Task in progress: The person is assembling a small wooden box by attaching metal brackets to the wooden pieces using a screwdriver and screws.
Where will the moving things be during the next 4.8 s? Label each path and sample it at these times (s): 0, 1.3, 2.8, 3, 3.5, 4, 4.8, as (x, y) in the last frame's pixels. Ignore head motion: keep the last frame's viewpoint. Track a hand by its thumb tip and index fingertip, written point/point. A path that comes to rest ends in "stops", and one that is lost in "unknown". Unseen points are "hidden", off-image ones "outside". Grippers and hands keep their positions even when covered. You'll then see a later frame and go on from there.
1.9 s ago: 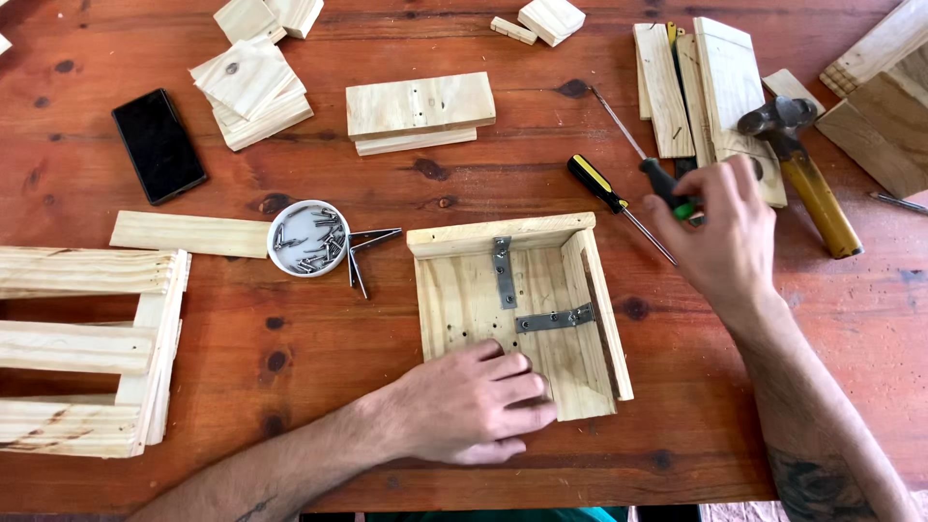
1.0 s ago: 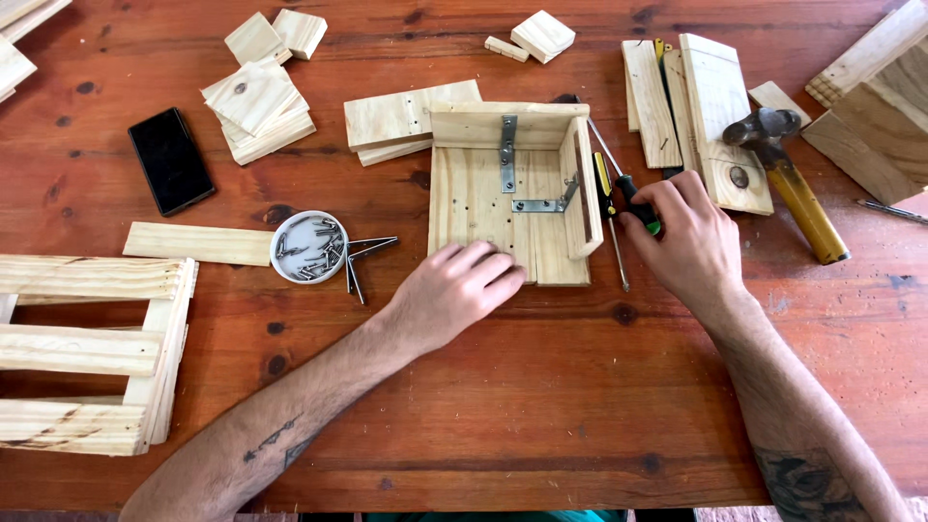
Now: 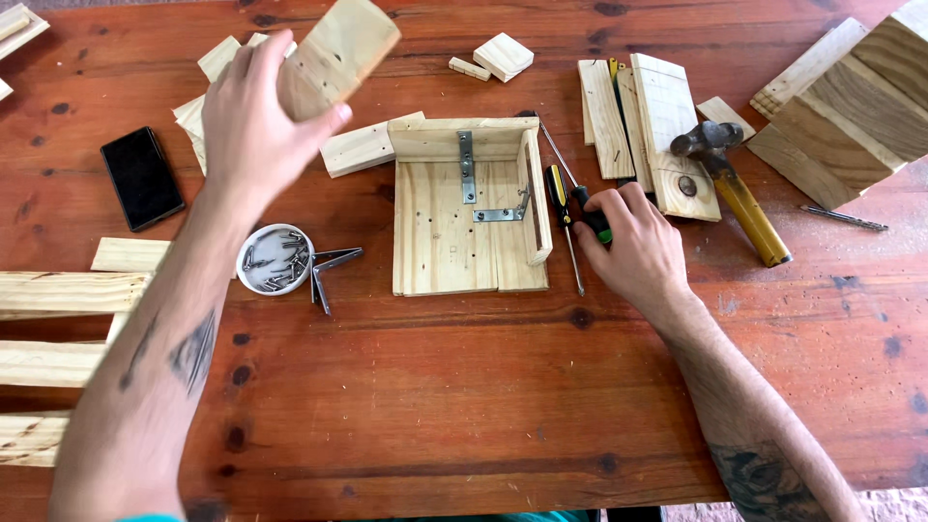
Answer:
small wooden plank with drilled holes: (334, 58) (473, 353) stops
metal L-bracket: (320, 270) (341, 258) (458, 334) (464, 352) (463, 359) stops
left hand: (345, 113)/(287, 36) (329, 258)/(332, 250) (449, 349)/(466, 343) (453, 369)/(474, 355) (460, 389)/(451, 355) (465, 384)/(456, 356) (458, 367)/(452, 355)

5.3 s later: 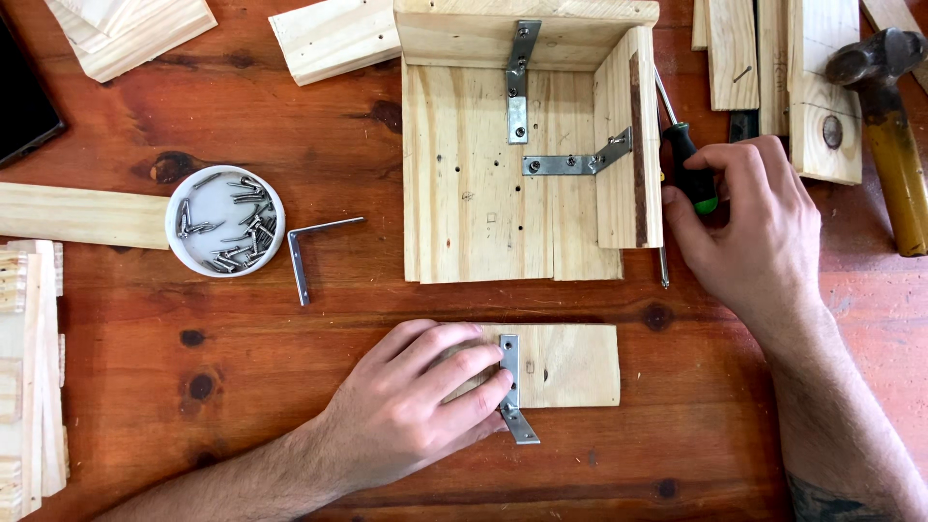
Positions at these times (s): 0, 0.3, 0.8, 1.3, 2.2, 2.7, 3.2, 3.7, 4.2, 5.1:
black and green screwdriver: (677, 132) (676, 131) (676, 131) (678, 131) (676, 129) (675, 130) (675, 129) (673, 128) (675, 128) (772, 387)
left hand: (512, 405)/(499, 379) (509, 403)/(498, 379) (427, 330)/(424, 305) (235, 209)/(236, 202) (250, 196)/(246, 185) (313, 208)/(312, 207) (489, 363)/(514, 351) (506, 350)/(504, 352) (511, 347)/(507, 355) (510, 350)/(505, 338)
right hand: (676, 193)/(702, 164) (675, 195)/(702, 163) (675, 195)/(702, 163) (680, 193)/(698, 162) (675, 194)/(697, 163) (671, 194)/(695, 163) (671, 194)/(696, 161) (671, 193)/(697, 161) (671, 193)/(695, 161) (886, 417)/(832, 342)

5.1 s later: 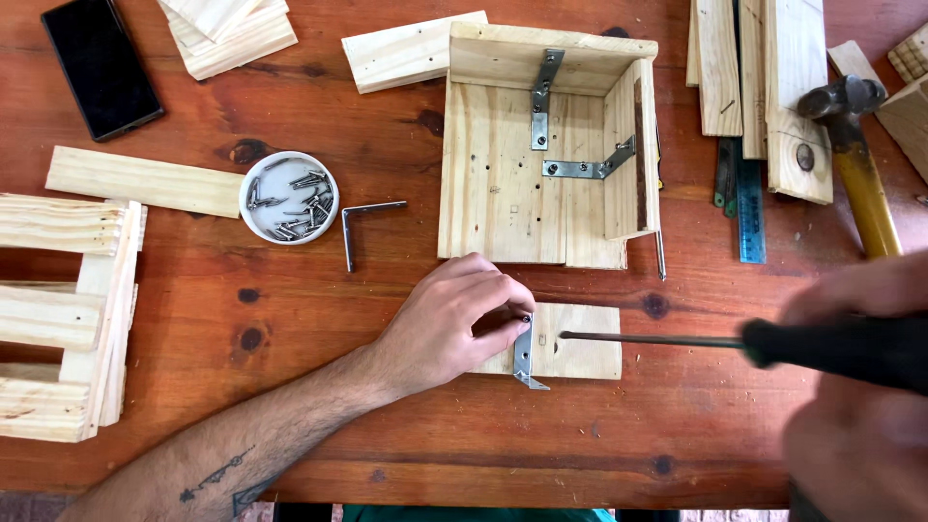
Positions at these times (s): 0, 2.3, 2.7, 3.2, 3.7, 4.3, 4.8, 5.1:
black and green screwdriver: (754, 344) (654, 320) (652, 322) (652, 315) (663, 316) (655, 326) (654, 335) (663, 335)
right hand: (845, 363)/(800, 302) (740, 358)/(710, 272) (706, 369)/(747, 267) (706, 376)/(766, 283) (745, 335)/(738, 236) (766, 386)/(794, 320) (781, 368)/(727, 294) (799, 383)/(777, 280)

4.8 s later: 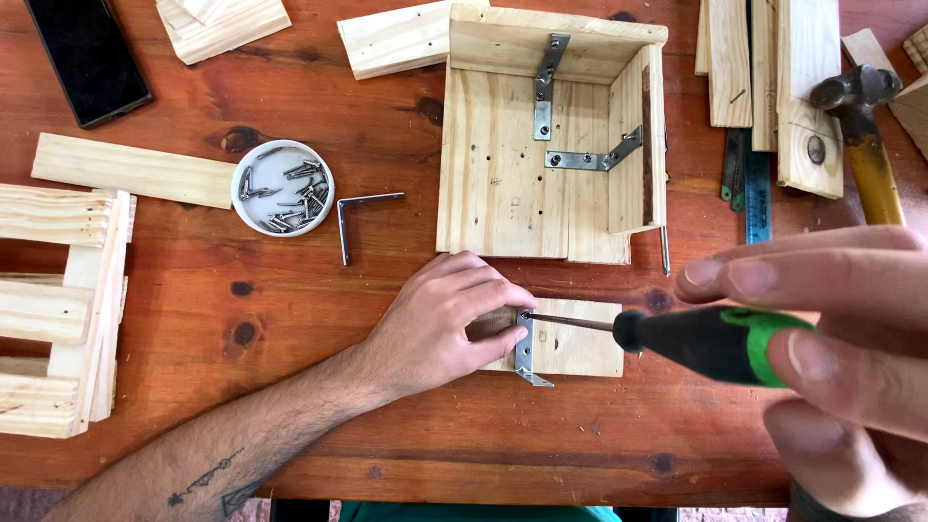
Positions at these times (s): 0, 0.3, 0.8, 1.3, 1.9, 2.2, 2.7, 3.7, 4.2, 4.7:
right hand: (787, 370)/(732, 292) (804, 384)/(784, 278) (761, 393)/(779, 350) (761, 385)/(828, 335) (754, 399)/(813, 355) (770, 394)/(782, 371) (711, 403)/(789, 306) (719, 401)/(807, 358) (769, 403)/(734, 313) (767, 409)/(720, 302)

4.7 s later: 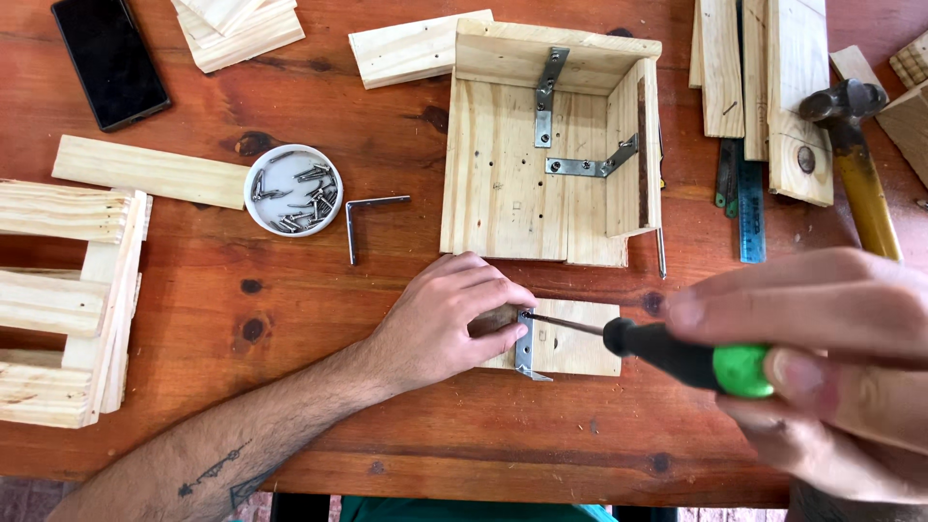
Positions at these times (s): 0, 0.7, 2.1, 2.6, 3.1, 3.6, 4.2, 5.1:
black and green screwdriver: (644, 342) (662, 334) (644, 347) (646, 334) (662, 330) (648, 343) (657, 336) (788, 344)
small wooden plank with drilled holes: (531, 338) (531, 338) (531, 338) (531, 338) (531, 338) (531, 338) (531, 338) (518, 355)
left hand: (528, 327)/(531, 306) (528, 329)/(531, 308) (526, 331)/(532, 310) (525, 331)/(531, 310) (524, 329)/(530, 308) (524, 328)/(530, 309) (524, 329)/(529, 308) (499, 326)/(508, 326)
right hand: (754, 395)/(710, 295) (752, 400)/(800, 350) (744, 410)/(742, 361) (735, 395)/(721, 349) (688, 387)/(705, 301) (694, 401)/(676, 314) (650, 367)/(726, 318) (920, 419)/(810, 332)

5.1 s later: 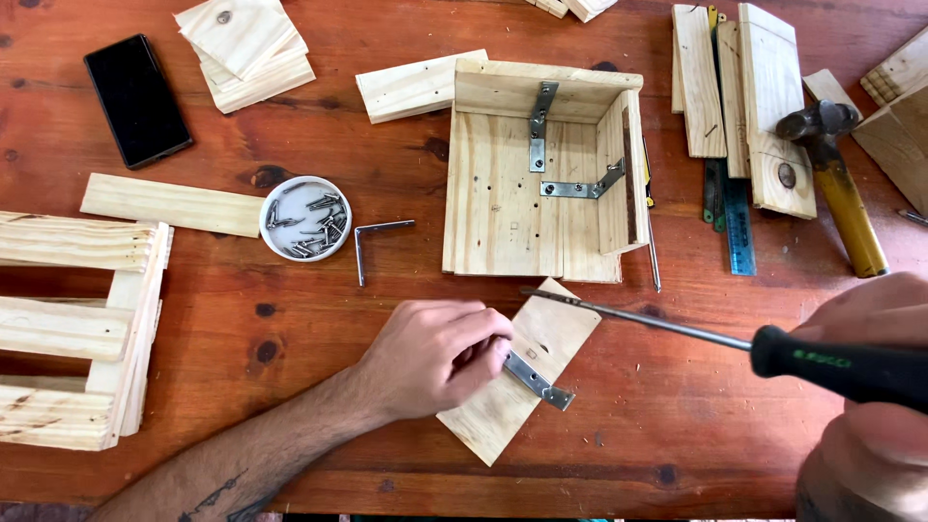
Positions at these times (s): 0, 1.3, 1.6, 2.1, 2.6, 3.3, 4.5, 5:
black and green screwdriver: (768, 351) hidden (789, 177) (756, 170) (755, 169) (741, 171) (739, 167) (762, 162)
small wooden plank with drilled holes: (519, 371) (534, 358) stops
metal L-bracket: (535, 381) (537, 348) stops
left hand: (500, 344)/(509, 344) (470, 287)/(457, 276) (294, 175)/(291, 185) (335, 198)/(327, 195) (334, 192)/(321, 191) (323, 197)/(318, 198) (535, 340)/(530, 342) (537, 336)/(529, 343)

